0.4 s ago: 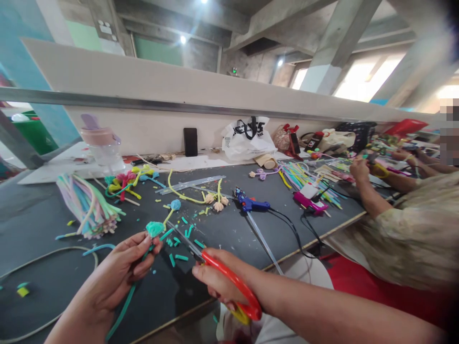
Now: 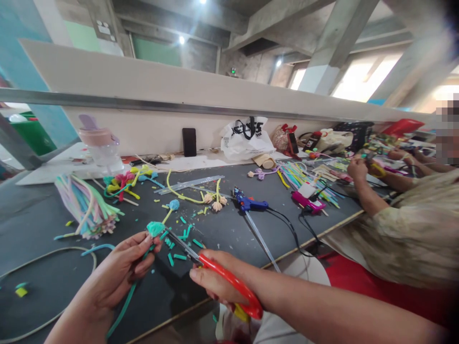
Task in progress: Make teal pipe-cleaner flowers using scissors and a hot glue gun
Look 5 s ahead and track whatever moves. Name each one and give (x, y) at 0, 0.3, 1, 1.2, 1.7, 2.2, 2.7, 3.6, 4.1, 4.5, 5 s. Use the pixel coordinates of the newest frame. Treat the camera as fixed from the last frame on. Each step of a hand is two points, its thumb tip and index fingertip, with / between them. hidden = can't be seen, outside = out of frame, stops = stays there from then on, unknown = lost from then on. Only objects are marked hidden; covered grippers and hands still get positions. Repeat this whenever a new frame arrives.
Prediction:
teal pipe-cleaner flower: (156, 229) (155, 230) (157, 230) (156, 230) (152, 228) (156, 229) (156, 229) (142, 213) (148, 184) (160, 196) (167, 209)
red and yellow scissors: (207, 263) (207, 262) (205, 266) (204, 266) (204, 264) (204, 265) (204, 266) (212, 243) (206, 225) (204, 210) (203, 198)
left hand: (156, 237)/(160, 247) (156, 237)/(159, 246) (157, 238)/(160, 249) (157, 239)/(160, 249) (151, 238)/(154, 244) (156, 237)/(159, 245) (157, 237)/(159, 246) (148, 222)/(148, 227) (150, 190)/(152, 194) (165, 203)/(164, 202) (167, 211)/(173, 220)
right hand: (194, 275)/(201, 281) (193, 272)/(197, 278) (192, 276)/(198, 281) (191, 277)/(201, 283) (192, 276)/(203, 282) (192, 276)/(201, 283) (192, 276)/(201, 283) (212, 241)/(197, 262) (214, 225)/(196, 234) unknown

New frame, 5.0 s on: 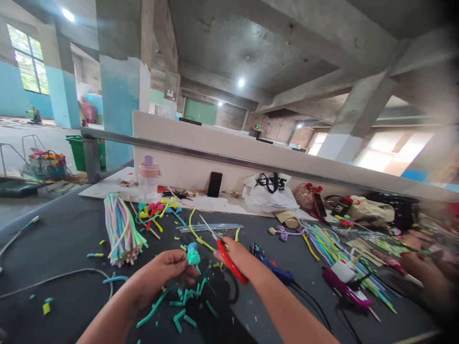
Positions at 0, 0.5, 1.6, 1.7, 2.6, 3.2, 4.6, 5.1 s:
teal pipe-cleaner flower: (193, 258) (187, 240) (199, 253) (197, 252) (188, 240) (187, 240) (196, 243) (197, 245)
blue hot glue gun: (267, 264) (267, 264) (267, 264) (267, 264) (267, 264) (267, 269) (231, 283) (227, 281)
left hand: (194, 261)/(196, 272) (188, 244)/(186, 254) (196, 259)/(193, 266) (194, 260)/(192, 265) (189, 248)/(191, 255) (191, 253)/(181, 258) (195, 249)/(194, 257) (197, 253)/(194, 257)
right hand: (215, 254)/(217, 250) (214, 255)/(218, 238) (207, 261)/(202, 232) (210, 261)/(203, 232) (294, 289)/(287, 272) (284, 289)/(271, 265) (218, 296)/(225, 295) (215, 294)/(221, 295)

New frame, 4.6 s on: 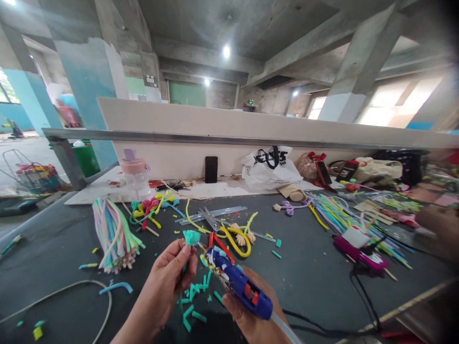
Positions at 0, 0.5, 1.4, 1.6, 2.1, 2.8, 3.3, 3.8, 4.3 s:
teal pipe-cleaner flower: (191, 238) (194, 240) (193, 239) (194, 240) (194, 240) (189, 240) (186, 239) (180, 235) (188, 241)
blue hot glue gun: (235, 279) (231, 276) (228, 275) (229, 275) (229, 273) (274, 248) (272, 244) (273, 249) (273, 249)
short teal pipe-cleaner piece: (219, 298) (219, 298) (219, 298) (219, 298) (219, 298) (219, 298) (219, 298) (219, 298) (216, 288)
left hand: (191, 245)/(192, 254) (194, 250)/(192, 254) (195, 248)/(192, 260) (195, 249)/(193, 258) (195, 247)/(192, 260) (191, 247)/(188, 258) (187, 246)/(186, 254) (180, 243)/(180, 251) (187, 249)/(187, 259)
right hand: (223, 295)/(230, 292) (220, 292)/(227, 290) (218, 290)/(226, 291) (218, 288)/(228, 293) (221, 286)/(228, 282) (274, 256)/(269, 244) (285, 256)/(279, 242) (231, 301)/(228, 304) (224, 289)/(221, 293)

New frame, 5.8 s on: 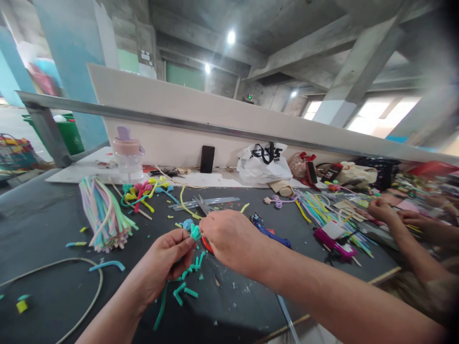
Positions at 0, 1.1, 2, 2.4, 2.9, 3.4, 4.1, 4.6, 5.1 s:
left hand: (198, 237)/(187, 255) (200, 240)/(190, 260) (204, 248)/(199, 261) (201, 246)/(193, 265) (201, 247)/(193, 265) (199, 246)/(190, 265) (197, 246)/(191, 263) (197, 247)/(195, 264) (195, 247)/(200, 246)
right hand: (213, 236)/(210, 239) (207, 235)/(209, 238) (205, 241)/(197, 225) (207, 245)/(202, 235) (210, 236)/(209, 241) (208, 233)/(207, 240) (211, 230)/(206, 232) (209, 243)/(209, 221) (202, 243)/(193, 234)

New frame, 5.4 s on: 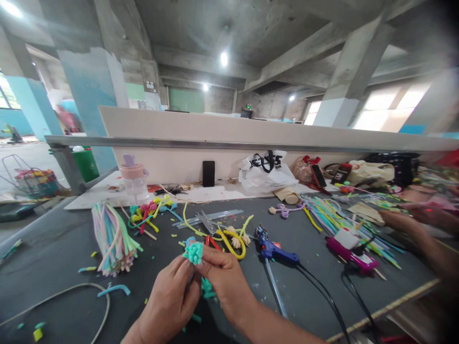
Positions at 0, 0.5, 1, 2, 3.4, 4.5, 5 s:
teal pipe-cleaner flower: (194, 253) (166, 224) (168, 231) (158, 239) (161, 238) (160, 242) (169, 236)
left hand: (194, 276)/(202, 269) (145, 246)/(153, 239) (159, 246)/(158, 228) (149, 242)/(155, 228) unknown
right hand: (193, 261)/(186, 254) (163, 233)/(163, 239) (165, 239)/(166, 243) (162, 242)/(156, 248) (163, 245)/(159, 249) (164, 249)/(159, 254) (171, 238)/(169, 246)

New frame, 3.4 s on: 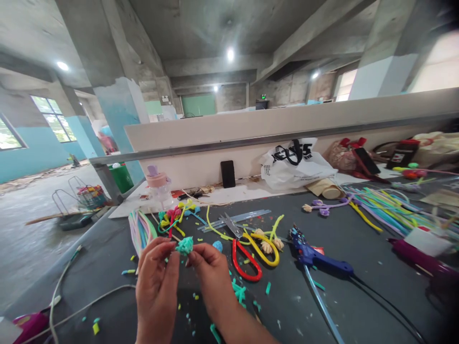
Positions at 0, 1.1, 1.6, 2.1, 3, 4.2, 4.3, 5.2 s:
teal pipe-cleaner flower: (185, 247) (184, 251) (192, 245) (187, 250) (187, 255) (187, 261) (186, 261) (186, 248)
right hand: (188, 253)/(185, 258) (189, 257)/(185, 263) (194, 247)/(194, 255) (192, 252)/(194, 263) (192, 256)/(193, 265) (193, 262)/(192, 271) (192, 263)/(193, 271) (191, 252)/(193, 262)

